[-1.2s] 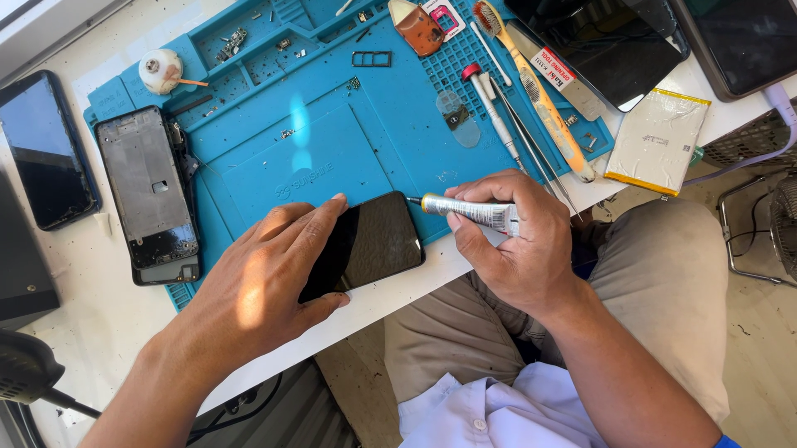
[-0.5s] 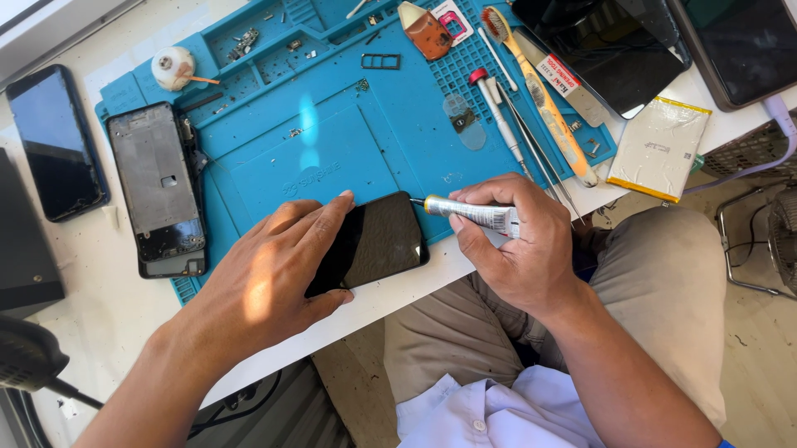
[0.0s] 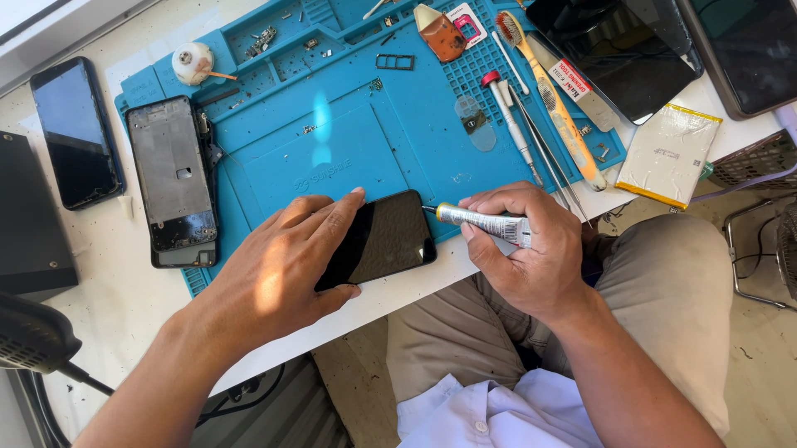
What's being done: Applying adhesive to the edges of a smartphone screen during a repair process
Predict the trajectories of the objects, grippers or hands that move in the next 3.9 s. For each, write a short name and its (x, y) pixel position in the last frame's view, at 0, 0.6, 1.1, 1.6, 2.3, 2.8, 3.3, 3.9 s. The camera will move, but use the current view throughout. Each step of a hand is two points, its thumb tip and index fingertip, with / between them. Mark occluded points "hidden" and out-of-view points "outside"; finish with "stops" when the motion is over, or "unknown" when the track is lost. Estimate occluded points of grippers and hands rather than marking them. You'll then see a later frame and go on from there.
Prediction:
silver glue tube with yellow collar: (483, 223) (492, 216) (508, 216) (516, 214) (501, 228) (483, 228) (486, 240) (529, 250)
left hand: (355, 294)/(357, 195) (356, 294)/(360, 194) (357, 294)/(359, 195) (357, 292)/(356, 193) (354, 294)/(357, 191) (351, 292)/(357, 197) (353, 297)/(361, 201) (320, 303)/(314, 216)
right hand: (467, 225)/(480, 211) (479, 219)/(493, 201) (494, 220)/(506, 205) (503, 220)/(515, 202) (485, 231)/(506, 214) (468, 231)/(486, 216) (473, 242)/(489, 230) (521, 258)/(535, 241)

